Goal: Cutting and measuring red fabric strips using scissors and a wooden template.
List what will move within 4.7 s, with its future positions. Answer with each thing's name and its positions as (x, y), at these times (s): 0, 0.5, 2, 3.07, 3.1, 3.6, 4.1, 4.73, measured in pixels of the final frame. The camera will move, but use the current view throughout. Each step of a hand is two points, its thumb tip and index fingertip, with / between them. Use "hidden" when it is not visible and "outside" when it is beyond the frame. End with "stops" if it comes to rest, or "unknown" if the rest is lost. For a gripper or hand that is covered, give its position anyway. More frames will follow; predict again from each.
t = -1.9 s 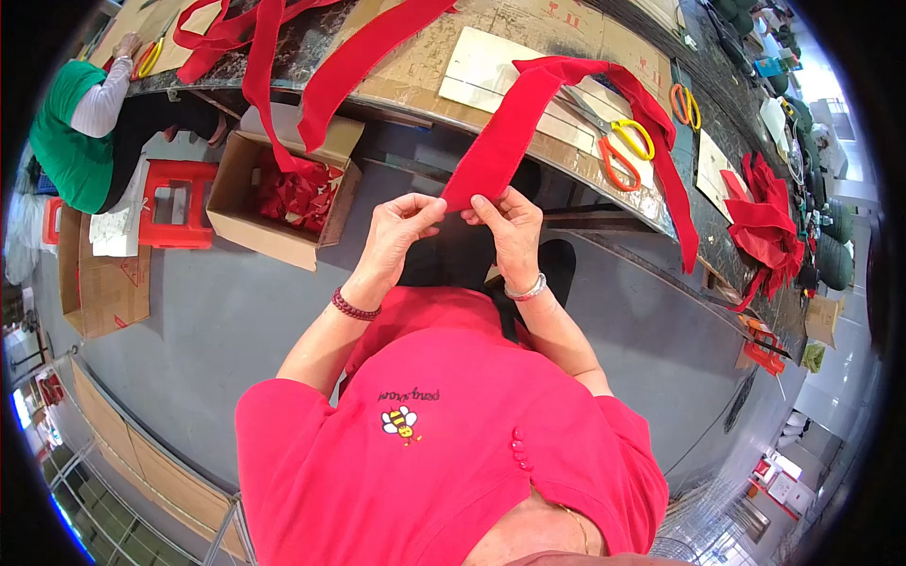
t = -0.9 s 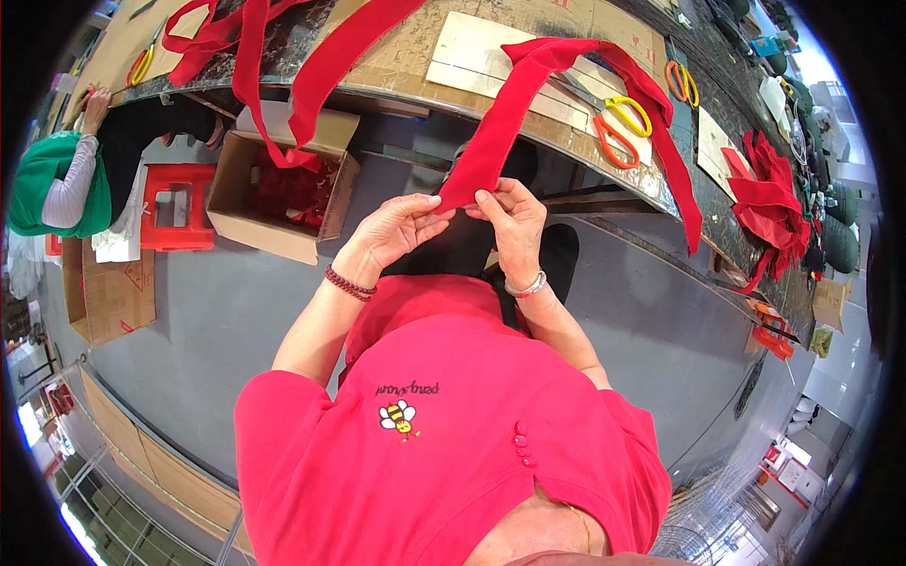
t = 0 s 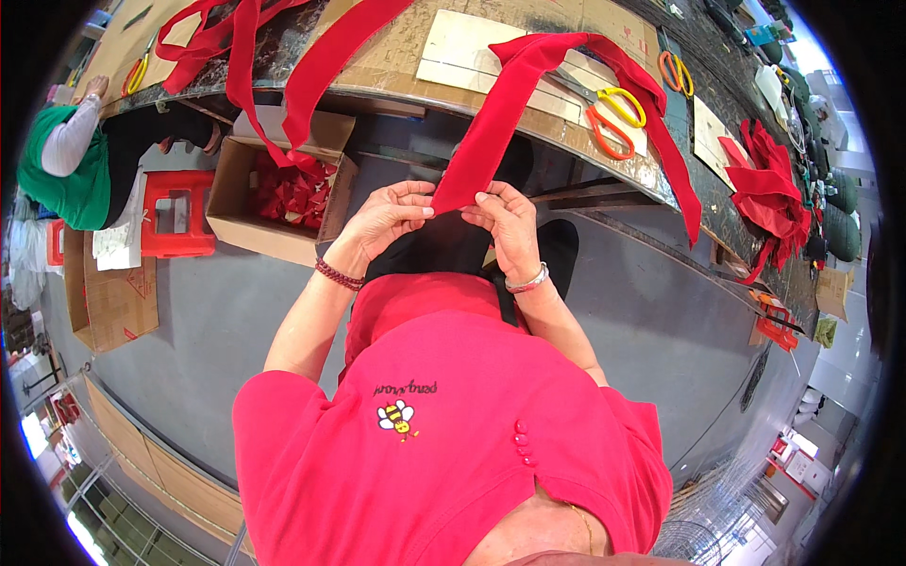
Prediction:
long red fabric strip: (535, 50) (534, 51) (536, 54) (535, 51) (535, 52) (539, 59) (573, 74) (627, 94)
scissors with yellow and orange handles: (596, 103) (596, 103) (596, 103) (617, 138) (623, 147) (552, 215) (639, 230) (614, 346)
left hand: (429, 208)/(431, 188) (428, 212)/(429, 189) (439, 210)/(440, 189) (460, 210)/(468, 201) (462, 211)/(470, 202) (481, 228)/(486, 219) (587, 235)/(585, 231) (647, 239)/(647, 241)
right hand: (481, 194)/(477, 187) (475, 192)/(473, 192) (468, 195)/(465, 191) (612, 150)/(626, 130) (615, 158)/(629, 139) (503, 213)/(526, 200) (604, 230)/(619, 219) (613, 372)/(585, 321)

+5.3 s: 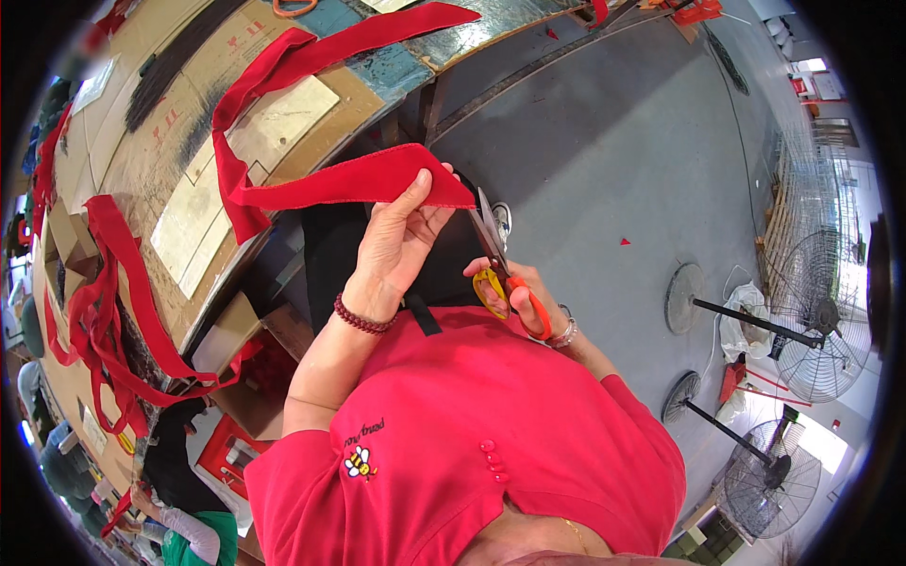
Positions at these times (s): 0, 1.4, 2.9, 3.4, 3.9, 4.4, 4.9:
scissors with yellow and orange handles: (503, 272) (494, 280) (489, 279) (484, 278) (480, 276) stops
left hand: (419, 172)/(426, 162) (416, 178)/(428, 171) (431, 190)/(430, 176) (428, 194)/(431, 181) (429, 197)/(433, 184) (422, 199)/(432, 186) (419, 200)/(428, 187)
right hand: (523, 296)/(472, 273) (520, 292)/(466, 290) (503, 284)/(465, 292) (494, 284)/(460, 292) (493, 284)/(453, 293) (500, 291)/(449, 290) (492, 291)/(449, 291)

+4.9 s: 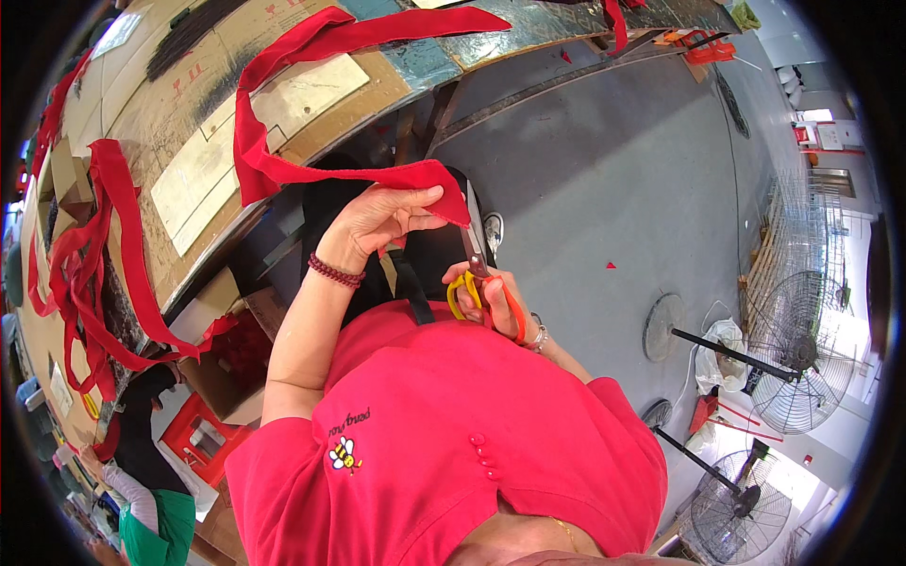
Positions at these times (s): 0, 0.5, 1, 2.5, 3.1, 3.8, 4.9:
scissors with yellow and orange handles: (478, 272) (479, 273) (472, 275) (477, 273) (476, 274) (480, 273) (551, 96)
left hand: (434, 186)/(443, 176) (434, 187)/(442, 175) (421, 182)/(427, 169) (449, 204)/(453, 185) (444, 208)/(450, 188) (450, 213)/(459, 194) (257, 318)/(238, 315)
right hand: (495, 281)/(449, 280) (487, 279)/(452, 289) (487, 286)/(444, 288) (499, 275)/(442, 289) (500, 273)/(440, 287) (502, 270)/(448, 289) (522, 88)/(537, 90)

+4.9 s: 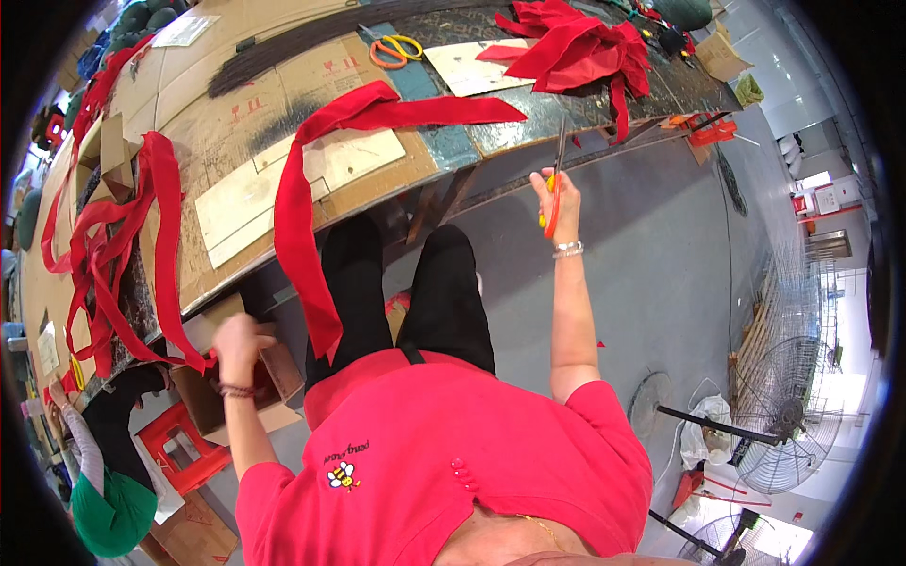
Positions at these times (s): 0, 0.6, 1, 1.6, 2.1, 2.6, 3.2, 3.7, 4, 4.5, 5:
long red fabric strip: (296, 163) (296, 163) (311, 135) (318, 130) (322, 131) (322, 133) (320, 133) (339, 131) (351, 125) (389, 140) (375, 139)
scissors with yellow and orange handles: (553, 184) (519, 105) (543, 145) (548, 198) (542, 206) (535, 241) (546, 189) (516, 105) (533, 104) stops
left hand: (269, 343)/(251, 336) (476, 145)/(473, 146) (502, 148)/(512, 158) (516, 178)/(513, 179) (513, 184)/(510, 181) (498, 191)/(497, 190) (491, 203)/(489, 203) (492, 114)/(492, 112) (506, 106)/(512, 113) (518, 76)/(521, 53) (505, 122)/(513, 121)
right hand: (530, 175)/(543, 178) (514, 120)/(524, 102) (525, 162)/(530, 147) (517, 210)/(529, 192) (514, 211)/(525, 198) (507, 244)/(514, 232) (528, 191)/(545, 185) (537, 103)/(530, 106) (532, 146)/(540, 140) (572, 148)/(578, 144) (597, 145)/(586, 134)

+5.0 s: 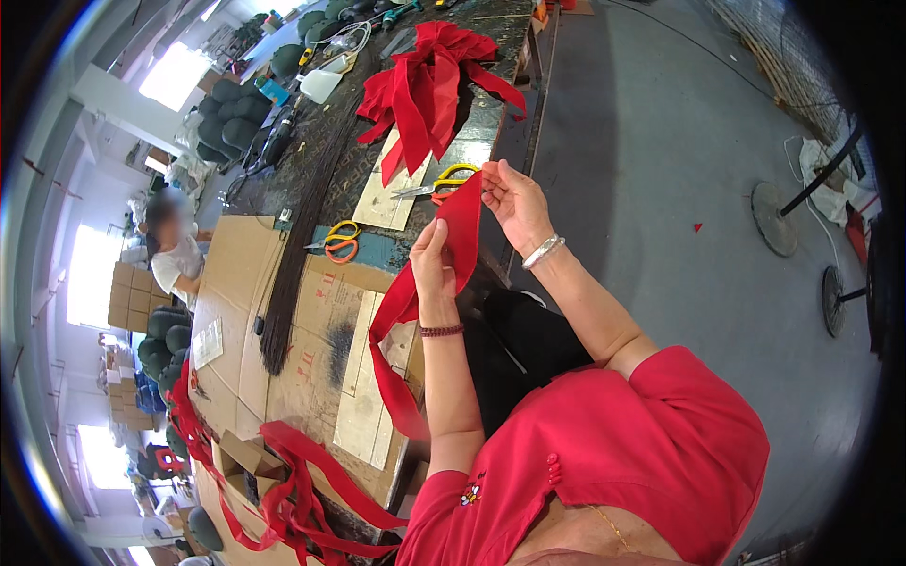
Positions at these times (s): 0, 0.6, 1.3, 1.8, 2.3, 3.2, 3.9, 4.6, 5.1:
long red fabric strip: (398, 300) (399, 299) (394, 304) (393, 303) (386, 312) stops
scissors with yellow and orange handles: (437, 187) (437, 187) (437, 187) (445, 195) (526, 198) (542, 213) (568, 267) (572, 306) (573, 311)
left hand: (441, 221)/(445, 212) (452, 235)/(455, 226) (455, 255)/(458, 248) (465, 258)/(464, 251) (479, 249)/(481, 247) (483, 252)/(482, 249) (536, 263)/(543, 258) (540, 274)/(541, 276) (540, 276)/(539, 277)
right hand: (499, 163)/(486, 165) (502, 179)/(496, 169) (467, 179)/(469, 175) (457, 189)/(449, 180) (531, 199)/(521, 201) (540, 231)/(540, 206) (596, 255)/(563, 249) (608, 307)/(585, 313) (603, 319)/(587, 315)

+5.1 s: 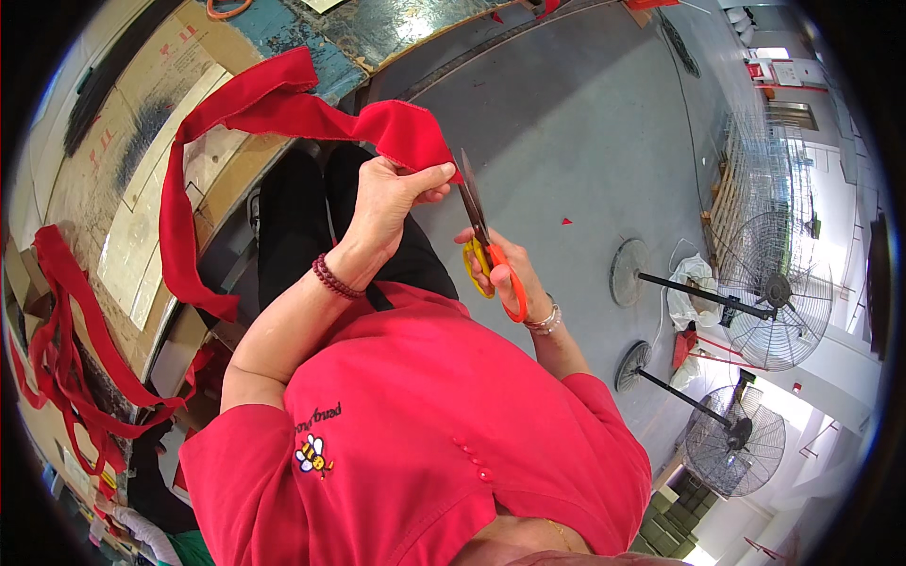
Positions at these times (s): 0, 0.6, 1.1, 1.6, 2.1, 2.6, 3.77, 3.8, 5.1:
long red fabric strip: (219, 105) (217, 106) (216, 108) (216, 107) (215, 107) (215, 109) (213, 111) (210, 112) (195, 145)
scissors with yellow and orange handles: (484, 245) (484, 246) (481, 245) (479, 245) (480, 249) (478, 247) (489, 125) (482, 104) outside
left hand: (450, 167)/(445, 167) (449, 171)/(443, 169) (447, 169)/(442, 166) (447, 168)/(442, 168) (450, 171)/(443, 169) (446, 171)/(442, 168) (431, 168)/(433, 173) (428, 167)/(431, 171) (195, 157)/(180, 149)
right hand: (503, 272)/(462, 243) (515, 271)/(461, 250) (493, 268)/(459, 245) (495, 262)/(458, 250) (516, 269)/(458, 251) (500, 269)/(458, 252) (459, 133)/(479, 109) (458, 110)/(483, 84) (475, 133)/(487, 139)

